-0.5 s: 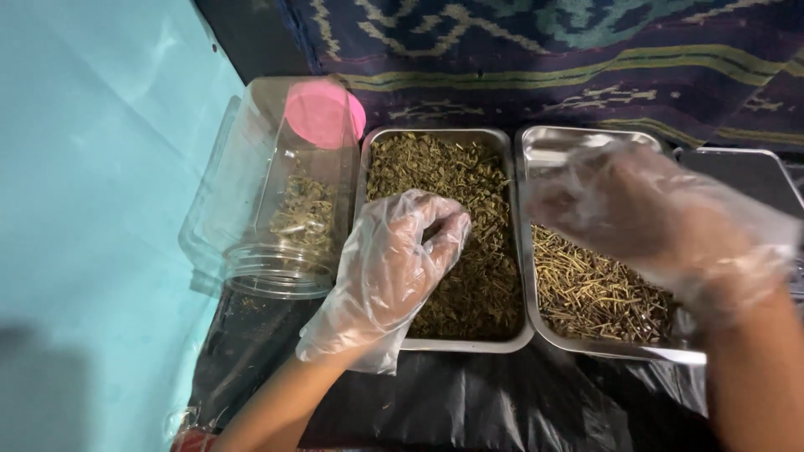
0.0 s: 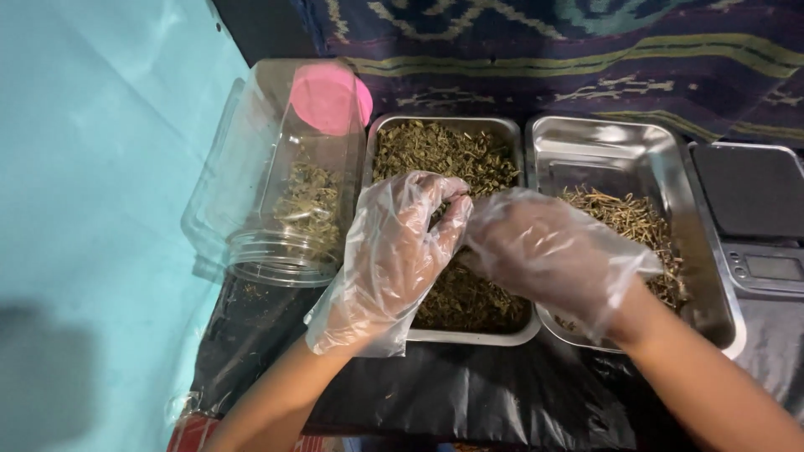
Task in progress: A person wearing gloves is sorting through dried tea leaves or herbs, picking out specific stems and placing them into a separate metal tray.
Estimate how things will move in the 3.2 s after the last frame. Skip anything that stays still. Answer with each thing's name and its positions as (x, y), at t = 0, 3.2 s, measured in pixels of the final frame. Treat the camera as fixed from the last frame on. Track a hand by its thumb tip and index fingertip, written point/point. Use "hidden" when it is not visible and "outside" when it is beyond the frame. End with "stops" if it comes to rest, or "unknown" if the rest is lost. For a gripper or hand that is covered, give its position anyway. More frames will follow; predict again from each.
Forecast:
right hand: (509, 203)/(525, 190) (518, 276)/(505, 221)

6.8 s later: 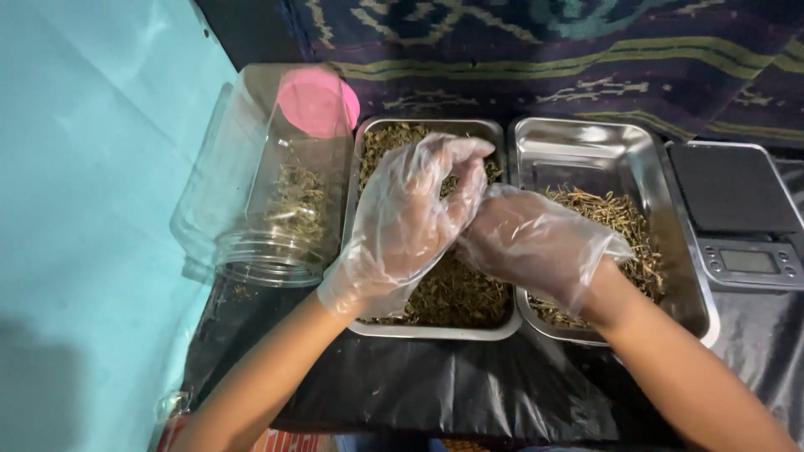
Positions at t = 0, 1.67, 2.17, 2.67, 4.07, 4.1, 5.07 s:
left hand: (475, 163)/(483, 151) (478, 216)/(463, 208) (459, 196)/(460, 185) (428, 166)/(435, 164) (438, 184)/(441, 175) (437, 182)/(439, 172) (432, 168)/(434, 161)
right hand: (479, 246)/(495, 250) (521, 186)/(499, 183) (562, 192)/(584, 211) (587, 170)/(487, 189) (621, 174)/(594, 194) (627, 172)/(592, 194) (493, 205)/(476, 190)

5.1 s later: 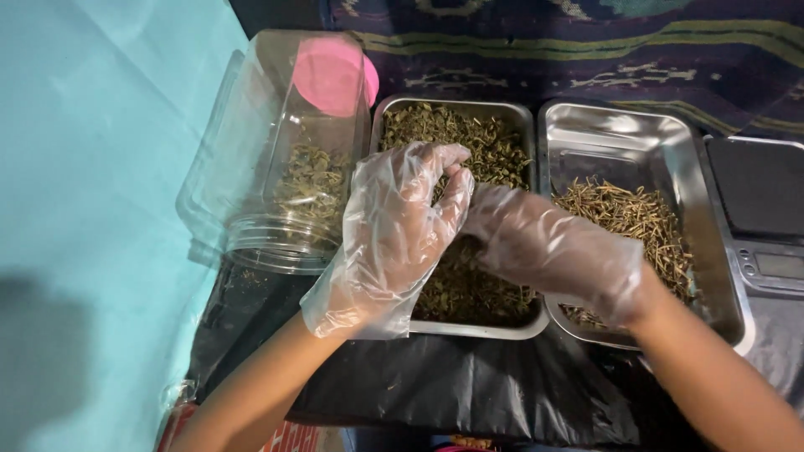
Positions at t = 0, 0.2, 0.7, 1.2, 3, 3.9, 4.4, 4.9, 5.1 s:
left hand: (458, 164)/(463, 157) (456, 169)/(463, 162) (456, 171)/(463, 163) (459, 169)/(467, 163) (485, 210)/(486, 199) (481, 206)/(484, 198) (487, 209)/(494, 201) (478, 204)/(478, 195) (475, 200)/(482, 184)
right hand: (513, 203)/(497, 187) (574, 198)/(490, 192) (615, 168)/(535, 179) (561, 219)/(518, 193) (552, 223)/(582, 237) (509, 208)/(487, 193) (556, 185)/(528, 176) (648, 157)/(650, 148) (641, 184)/(599, 171)

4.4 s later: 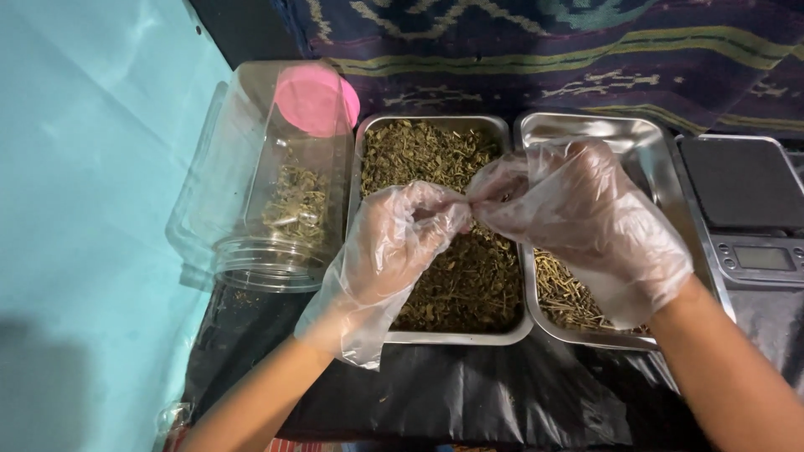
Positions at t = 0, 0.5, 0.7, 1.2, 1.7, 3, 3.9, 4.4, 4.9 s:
left hand: (460, 217)/(468, 209) (450, 213)/(451, 205) (447, 209)/(454, 194) (477, 210)/(453, 186) (462, 219)/(466, 197) (433, 192)/(419, 142) (431, 187)/(424, 149) (432, 189)/(425, 152) (435, 194)/(428, 153)
right hand: (522, 190)/(497, 184) (615, 159)/(617, 150) (611, 184)/(572, 175) (504, 260)/(487, 225) (527, 221)/(530, 235) (497, 231)/(481, 202) (570, 179)/(468, 195) (626, 383)/(487, 249) (572, 149)/(496, 213)

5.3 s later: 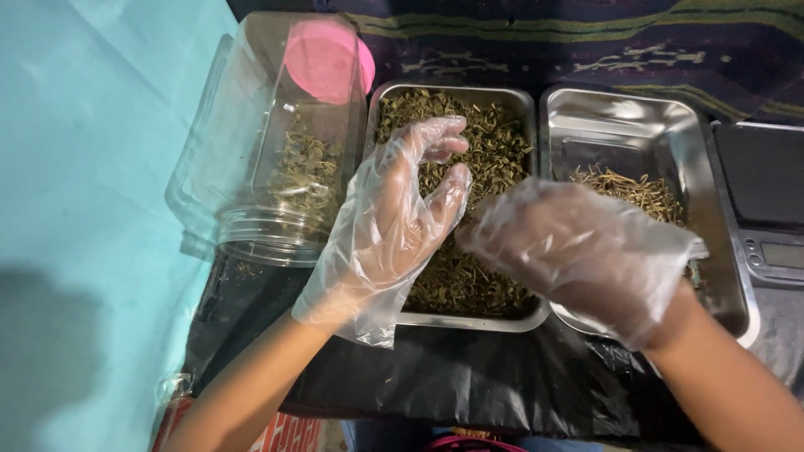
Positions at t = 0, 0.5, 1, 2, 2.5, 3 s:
small dried herb stem: hidden hidden (489, 208) (486, 203) (487, 191) (545, 190)
left hand: (464, 168)/(461, 125) (459, 174)/(462, 140) (488, 221)/(490, 197) (476, 212)/(483, 201) (480, 204)/(487, 184) (472, 183)/(472, 169)
right hand: (564, 217)/(530, 225) (549, 195)/(513, 181) (490, 212)/(544, 228) (552, 197)/(519, 178) (512, 197)/(502, 188) (603, 183)/(576, 185)

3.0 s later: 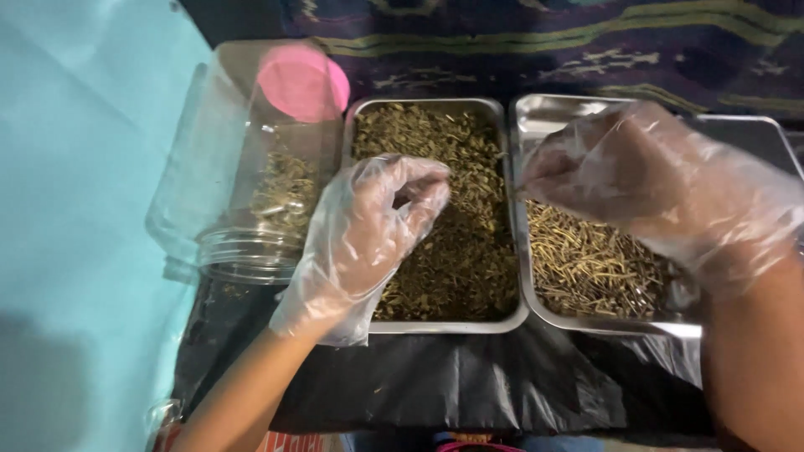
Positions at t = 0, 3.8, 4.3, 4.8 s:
left hand: (444, 189)/(444, 176) (424, 180)/(434, 166) (421, 179)/(430, 167) (462, 220)/(457, 206)
right hand: (573, 182)/(547, 186) (509, 234)/(468, 207) (492, 203)/(474, 198) (500, 212)/(502, 214)

